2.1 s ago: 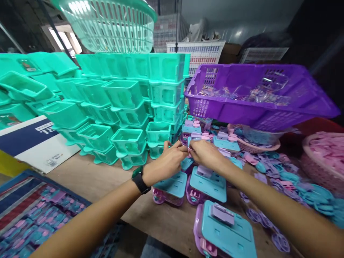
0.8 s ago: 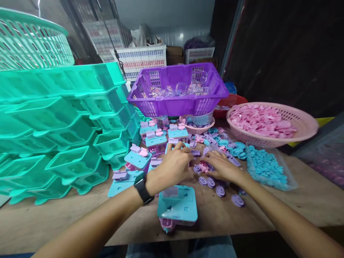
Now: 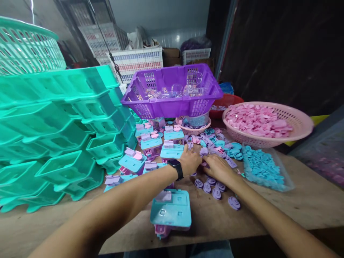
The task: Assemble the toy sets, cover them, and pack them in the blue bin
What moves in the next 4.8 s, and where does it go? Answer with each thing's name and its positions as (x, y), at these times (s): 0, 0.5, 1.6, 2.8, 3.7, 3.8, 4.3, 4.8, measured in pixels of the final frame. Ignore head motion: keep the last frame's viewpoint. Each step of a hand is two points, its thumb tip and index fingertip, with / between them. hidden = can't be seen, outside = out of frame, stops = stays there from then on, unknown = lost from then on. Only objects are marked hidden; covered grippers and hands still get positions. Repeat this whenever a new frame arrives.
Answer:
purple toy set with teal top: (114, 183) (114, 183) (114, 183) (114, 183) (122, 196) (123, 195) (124, 195) (118, 193)
small pink toy piece: hidden (195, 150) (177, 146) stops
small pink toy piece: hidden hidden hidden (122, 187) (128, 177) (127, 177) (127, 179) hidden
small pink toy piece: hidden hidden hidden hidden hidden hidden (119, 199) (161, 166)
left hand: (194, 163)/(197, 166) (195, 154)/(190, 156) (165, 158)/(173, 158) (125, 185)/(128, 189) (114, 204)/(118, 205) (113, 204)/(119, 204) (118, 198)/(119, 204) (149, 167)/(154, 164)
right hand: (205, 167)/(202, 165) (189, 157)/(192, 149) (175, 145)/(178, 146) (216, 147)/(220, 149) (131, 173)/(134, 176) (131, 174)/(134, 177) (128, 175)/(129, 176) (154, 165)/(163, 165)

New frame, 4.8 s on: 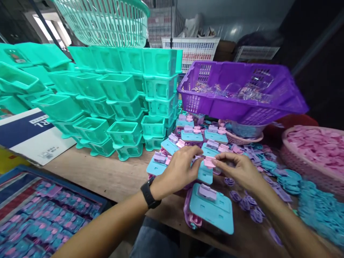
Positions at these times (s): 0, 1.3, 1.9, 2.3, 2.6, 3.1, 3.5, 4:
purple toy set with teal top: (210, 209) (210, 209) (210, 209) (210, 209) (214, 206) (216, 213) (215, 210) (218, 210)
small pink toy piece: hidden hidden (315, 160) (241, 206) (237, 217) (227, 199) (231, 200) (228, 198)
left hand: (201, 160)/(205, 159) (190, 173)/(209, 167) (215, 174)/(233, 175) (237, 208)/(246, 203) (232, 219)/(236, 210) (216, 206)/(229, 204) (208, 207)/(228, 206) (211, 206)/(228, 207)
right hand: (208, 159)/(210, 163) (330, 156)/(333, 159) (315, 156)/(313, 161) (252, 205)/(239, 197) (234, 202)/(227, 199) (225, 193)/(221, 193) (225, 196)/(232, 209) (224, 193)/(228, 206)

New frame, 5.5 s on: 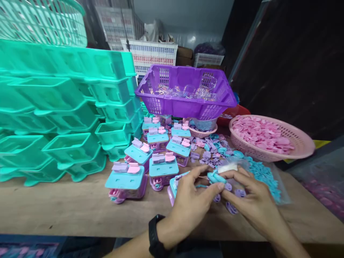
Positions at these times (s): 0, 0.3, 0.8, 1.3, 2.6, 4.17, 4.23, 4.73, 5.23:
purple toy set with teal top: (178, 186) (178, 186) (178, 186) (182, 190) (183, 189) (187, 194) stops
purple toy set with teal top: (126, 181) (126, 181) (126, 181) (126, 181) (126, 181) (128, 172) (130, 172) (129, 175) (129, 179)
round teal toy plate: (216, 177) (197, 191) (184, 199) (187, 197) (183, 196) stops
round teal toy plate: hidden (186, 188) (169, 204) hidden hidden (117, 176) stops
left hand: (223, 185)/(214, 168) (193, 198)/(190, 177) (167, 204)/(179, 197) (178, 220)/(190, 203) (172, 223)/(186, 202) (110, 176)/(110, 177) (110, 176)/(109, 178) unknown
right hand: (219, 181)/(219, 179) (201, 197)/(197, 193) (192, 206)/(187, 207) (202, 206)/(186, 200) (195, 206)/(180, 198) (120, 188)/(114, 184) (119, 189)/(114, 182) (205, 156)/(201, 154) (238, 159)/(232, 153)

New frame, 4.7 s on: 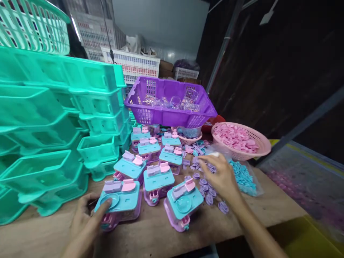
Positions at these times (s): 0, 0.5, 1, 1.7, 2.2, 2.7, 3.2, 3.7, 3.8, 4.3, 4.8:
purple toy set with teal top: (124, 194) (125, 198) (119, 201) stops
purple toy set with teal top: (159, 181) (159, 181) (159, 181) (159, 181) (157, 187) (154, 184) (160, 180) (163, 176) (160, 179) stops
round teal toy plate: hidden hidden (222, 156) (172, 164) (155, 182) (155, 181) (155, 181) hidden hidden hidden (157, 180)
round teal toy plate: hidden hidden hidden hidden hidden hidden hidden (208, 158) (208, 157) (182, 160) (134, 165)
right hand: (199, 162)/(194, 161) (222, 162)/(217, 157) (217, 159)/(216, 160) (180, 170)/(174, 173) (155, 184)/(156, 190) (156, 186)/(155, 193) (208, 155)/(202, 153) (211, 158)/(206, 160) (210, 157)/(206, 158) (185, 160)/(177, 159) (128, 165)/(124, 167)

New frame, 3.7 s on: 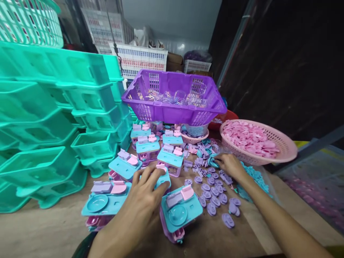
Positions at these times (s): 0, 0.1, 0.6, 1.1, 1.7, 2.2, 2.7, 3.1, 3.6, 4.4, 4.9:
purple toy set with teal top: (158, 178) (158, 186) stops
round teal toy plate: (214, 159) (213, 158) (171, 165) (111, 168) (115, 167) (121, 166) (118, 168) stops
round teal toy plate: hidden hidden hidden hidden hidden hidden (211, 160) (209, 159) (164, 157) (165, 151) hidden
left hand: (155, 193)/(171, 188) (161, 190)/(176, 187) (182, 166)/(183, 159) (105, 155)/(110, 161) (100, 175)/(118, 163) (107, 173)/(122, 166) unknown
right hand: (216, 161)/(211, 162) (215, 159)/(210, 160) (177, 166)/(169, 164) (117, 165)/(114, 168) (123, 168)/(125, 174) (169, 145)/(165, 143) (215, 166)/(210, 167) (210, 163)/(207, 164) (169, 160)/(171, 164) (169, 161)/(168, 164) (218, 160)/(213, 153)

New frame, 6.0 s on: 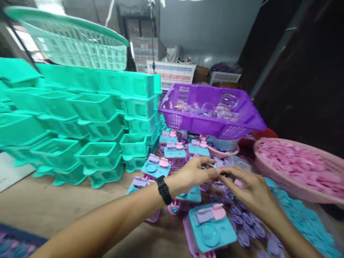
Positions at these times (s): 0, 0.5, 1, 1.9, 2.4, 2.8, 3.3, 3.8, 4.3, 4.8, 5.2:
round teal toy plate: (219, 168) (170, 147) (167, 149) (170, 152) (170, 152) hidden hidden hidden hidden hidden hidden
round teal toy plate: hidden hidden hidden hidden (245, 166) (201, 145) (194, 149) (192, 148) (193, 148) (192, 147) hidden
round teal toy plate: hidden hidden hidden hidden hidden (192, 144) (162, 138) (163, 143) (164, 145) (166, 149) (167, 145)
left hand: (221, 171)/(218, 164) (159, 151)/(165, 152) (157, 155)/(166, 156) unknown
right hand: (222, 175)/(217, 175) (174, 153)/(171, 156) (174, 155)/(171, 156) (242, 171)/(239, 170) (250, 166)/(245, 166) (205, 150)/(199, 148) (197, 148)/(199, 154) (196, 151)/(197, 155) (199, 153)/(196, 156) (192, 146)/(189, 147) (172, 144)/(167, 146)

